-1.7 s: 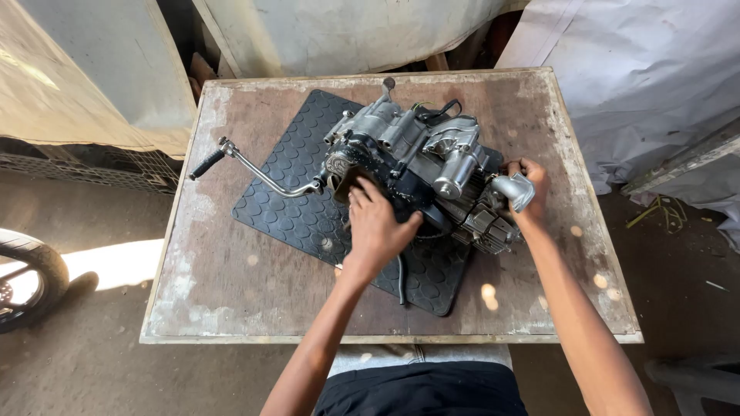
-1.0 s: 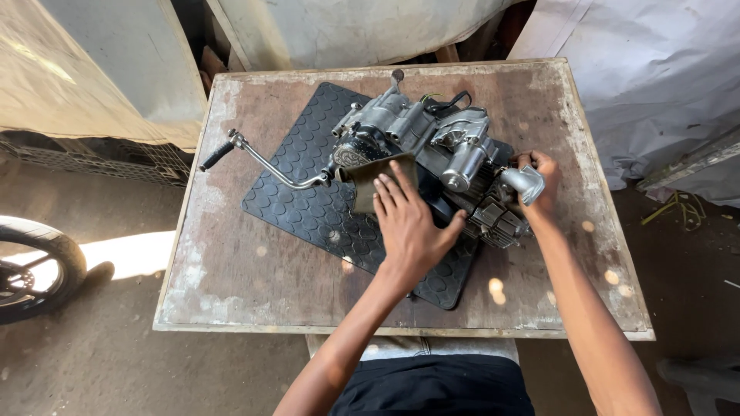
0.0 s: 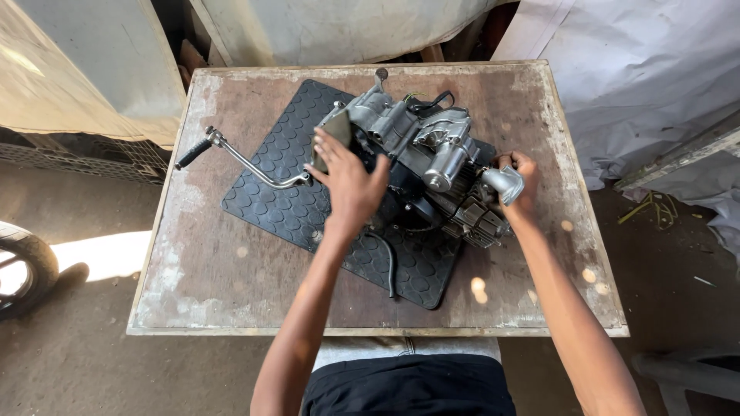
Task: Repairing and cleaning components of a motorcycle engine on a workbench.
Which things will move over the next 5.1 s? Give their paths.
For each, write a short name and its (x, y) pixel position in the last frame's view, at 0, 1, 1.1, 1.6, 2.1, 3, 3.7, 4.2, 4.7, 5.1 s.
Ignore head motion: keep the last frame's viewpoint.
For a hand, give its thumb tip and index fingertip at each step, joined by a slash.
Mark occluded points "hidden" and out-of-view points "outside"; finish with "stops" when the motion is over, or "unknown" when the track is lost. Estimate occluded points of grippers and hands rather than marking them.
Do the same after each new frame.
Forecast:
dark olive cloth: (333, 133) (327, 163) (340, 159) (315, 155) (370, 157) (387, 144) (411, 186) (460, 184) (464, 182) (448, 189)
left hand: (384, 156)/(318, 127) (372, 172)/(323, 151) (392, 172)/(339, 149) (356, 161)/(318, 149) (367, 173)/(374, 159) (330, 119)/(332, 124) (307, 132)/(298, 115) (278, 171)/(273, 159) stops
right hand: (503, 158)/(491, 161) (507, 157)/(493, 160) (507, 155)/(494, 160) (504, 159)/(493, 164) (536, 185)/(515, 159) (357, 182)/(378, 148) (397, 217)/(416, 182) (410, 189)/(438, 178) (409, 196)/(442, 177) (398, 206)/(428, 180)

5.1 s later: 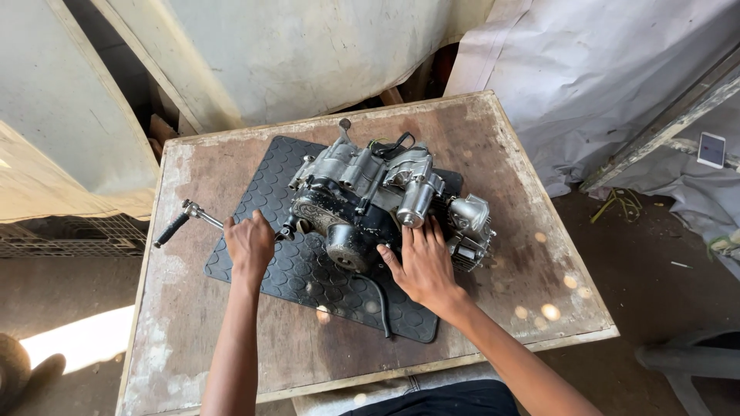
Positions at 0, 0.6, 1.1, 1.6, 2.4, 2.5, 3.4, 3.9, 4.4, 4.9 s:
dark olive cloth: (425, 225) (433, 224) (438, 227) (446, 229) (442, 231) (438, 231) (419, 213) (403, 215) (394, 233) (357, 221)
motorcycle engine with kick-start lever: (379, 208) (382, 208) (382, 210) (381, 209) (373, 210) (373, 212) (362, 207) (353, 202) (355, 204) (359, 203)
left hand: (255, 230)/(253, 214) (258, 227)/(257, 217) (274, 235)/(273, 235) (280, 226)/(284, 217) (268, 229)/(273, 232) (273, 231)/(275, 234) (268, 231)/(274, 234) (266, 228)/(270, 231) (264, 199)/(262, 197) (300, 166)/(294, 178)
right hand: (380, 249)/(406, 218) (391, 247)/(417, 224) (393, 263)/(426, 236) (400, 259)/(425, 233) (399, 274)/(423, 237) (400, 273)/(423, 235) (391, 256)/(406, 215) (385, 249)/(386, 222) (400, 253)/(385, 237) (357, 272)/(352, 222)

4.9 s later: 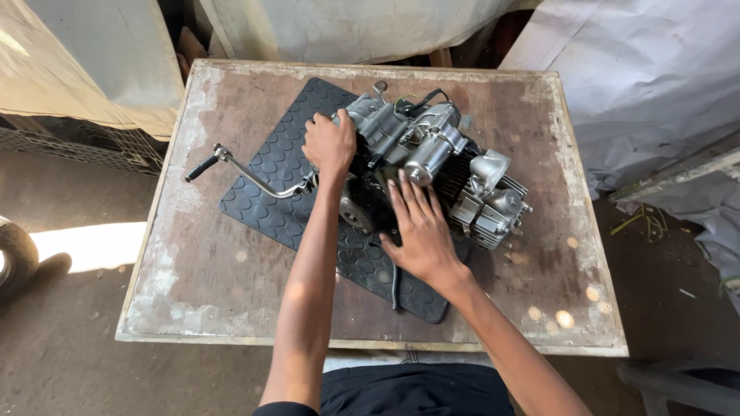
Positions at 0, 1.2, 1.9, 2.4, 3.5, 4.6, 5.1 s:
dark olive cloth: (395, 183) (424, 210) (439, 216) (460, 223) (439, 229) (444, 232) (438, 236)
left hand: (340, 112)/(330, 124) (336, 118)/(333, 128) (331, 118)/(328, 126) (440, 204)/(438, 178) (432, 217)/(427, 191) (419, 214)/(431, 204) (427, 221)/(438, 210)
right hand: (385, 236)/(390, 183) (434, 236)/(407, 206) (446, 227)/(435, 220) (488, 217)/(483, 190) (461, 228)/(469, 219) (469, 229)/(476, 215) (456, 235)/(464, 216)

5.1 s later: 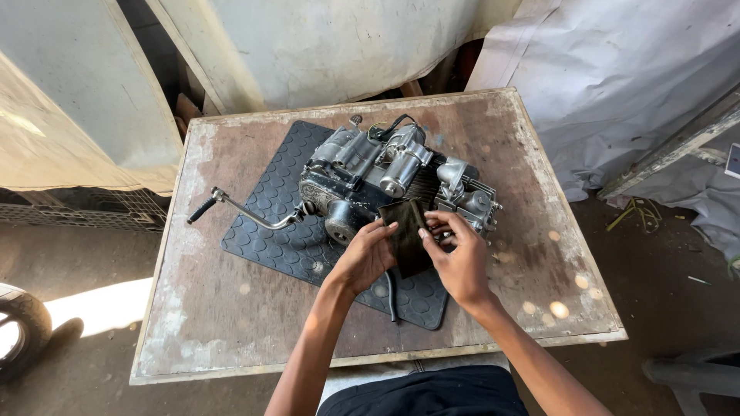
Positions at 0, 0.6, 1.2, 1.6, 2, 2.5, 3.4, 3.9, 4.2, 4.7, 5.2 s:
dark olive cloth: (407, 236) (392, 212) (413, 171) (411, 168) (409, 167) (403, 170) (407, 172) (419, 182) (423, 185) (422, 181) (427, 186)
motorcycle engine with kick-start lever: (375, 188) (375, 188) (375, 188) (375, 188) (375, 188) (381, 187) (381, 189) (386, 191) (389, 191) stops
left hand: (397, 224)/(407, 214) (410, 237)/(401, 211) (404, 164)/(408, 159) (410, 149)/(380, 144) (419, 170)/(405, 164) (419, 174)/(393, 161) (418, 195)/(402, 156) (431, 186)/(406, 168) (435, 188)/(411, 174) (441, 183)/(411, 168) (451, 200)/(421, 167)
right hand: (420, 231)/(424, 213) (471, 189)/(461, 184) (527, 173)/(526, 170) (469, 179)/(463, 164) (460, 186)/(462, 173) (460, 191)/(460, 171) (468, 196)/(465, 179) (468, 204)/(477, 183) (471, 206)/(472, 182) (475, 204)/(480, 185) (477, 203)/(480, 184)

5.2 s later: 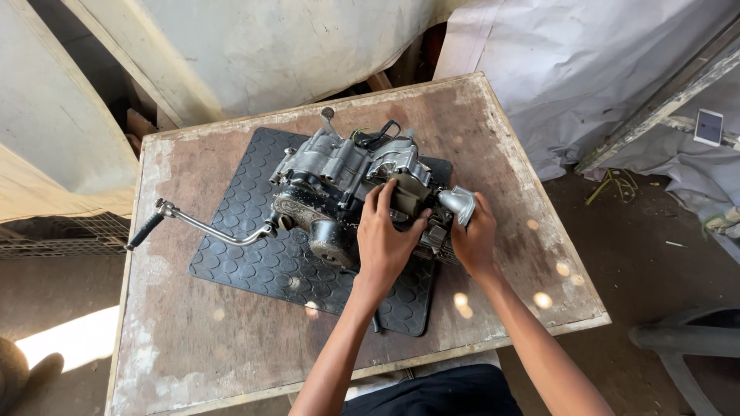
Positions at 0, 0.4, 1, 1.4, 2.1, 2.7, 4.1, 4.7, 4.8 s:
dark olive cloth: (400, 199) (401, 192) (399, 190) (401, 196) (320, 173) (348, 180) (320, 141) (320, 152) (318, 150)
left hand: (427, 211)/(393, 178) (415, 222)/(422, 188) (422, 228)/(421, 194) (408, 222)/(394, 181) (332, 191)/(313, 173) (335, 177)/(330, 163) (352, 154)/(315, 117) (362, 175)/(324, 134) (360, 173)/(325, 131)
right hand: (454, 210)/(456, 189) (452, 211)/(460, 190) (452, 208)/(456, 189) (450, 211)/(455, 190) (451, 213)/(451, 202) stops

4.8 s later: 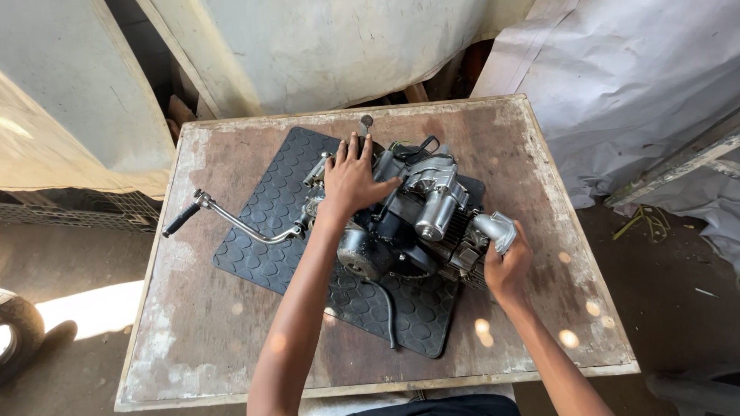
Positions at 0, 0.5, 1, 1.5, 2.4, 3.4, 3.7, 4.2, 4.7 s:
dark olive cloth: (358, 155) (357, 159) (356, 146) (360, 143) (366, 142) (361, 136) (364, 137) (349, 159) (365, 137)
left hand: (399, 183)/(367, 137) (397, 190)/(364, 140) (370, 154)/(369, 135) (369, 147)/(373, 132) (403, 173)/(378, 127) (398, 137)/(362, 107) (395, 138)/(371, 115) (397, 192)/(362, 148) (399, 144)/(374, 122)

